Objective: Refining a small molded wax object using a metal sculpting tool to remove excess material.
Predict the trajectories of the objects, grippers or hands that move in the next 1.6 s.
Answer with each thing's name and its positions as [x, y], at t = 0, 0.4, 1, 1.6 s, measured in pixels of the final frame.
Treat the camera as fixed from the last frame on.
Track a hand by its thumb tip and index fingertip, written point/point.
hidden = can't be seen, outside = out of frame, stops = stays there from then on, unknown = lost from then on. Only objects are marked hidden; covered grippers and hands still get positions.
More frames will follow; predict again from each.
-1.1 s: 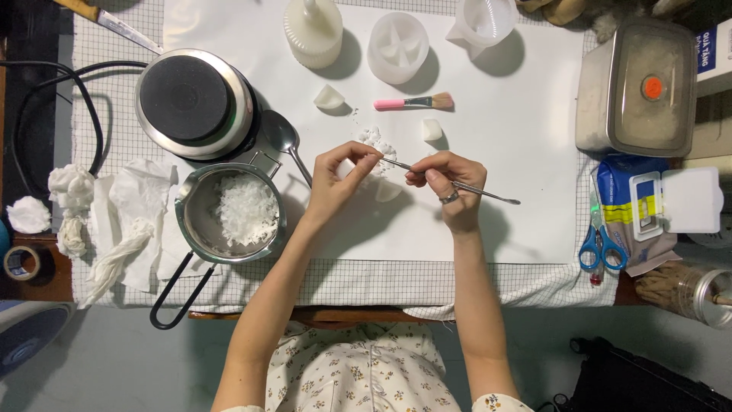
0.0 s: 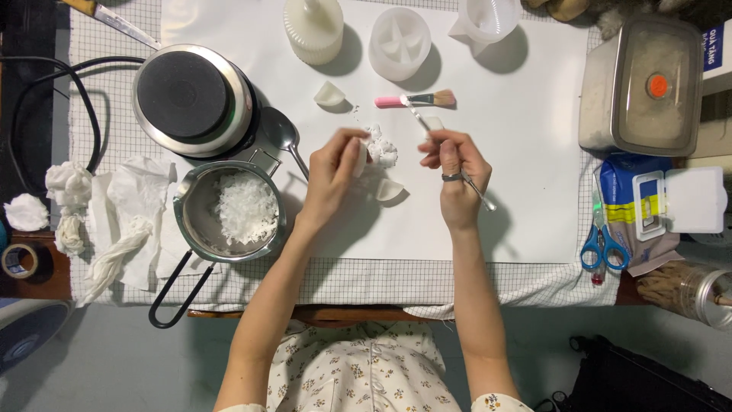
metal sculpting tool: [448, 154] [441, 168] [421, 170] [407, 194]
small white molded wax piece: [361, 158] [357, 156] [337, 152] [343, 160]
left hand: [357, 142]/[370, 136] [347, 138]/[376, 137] [313, 129]/[351, 139] [322, 135]/[352, 146]
right hand: [447, 141]/[429, 137] [435, 171]/[426, 140] [402, 165]/[403, 158] [409, 202]/[410, 205]

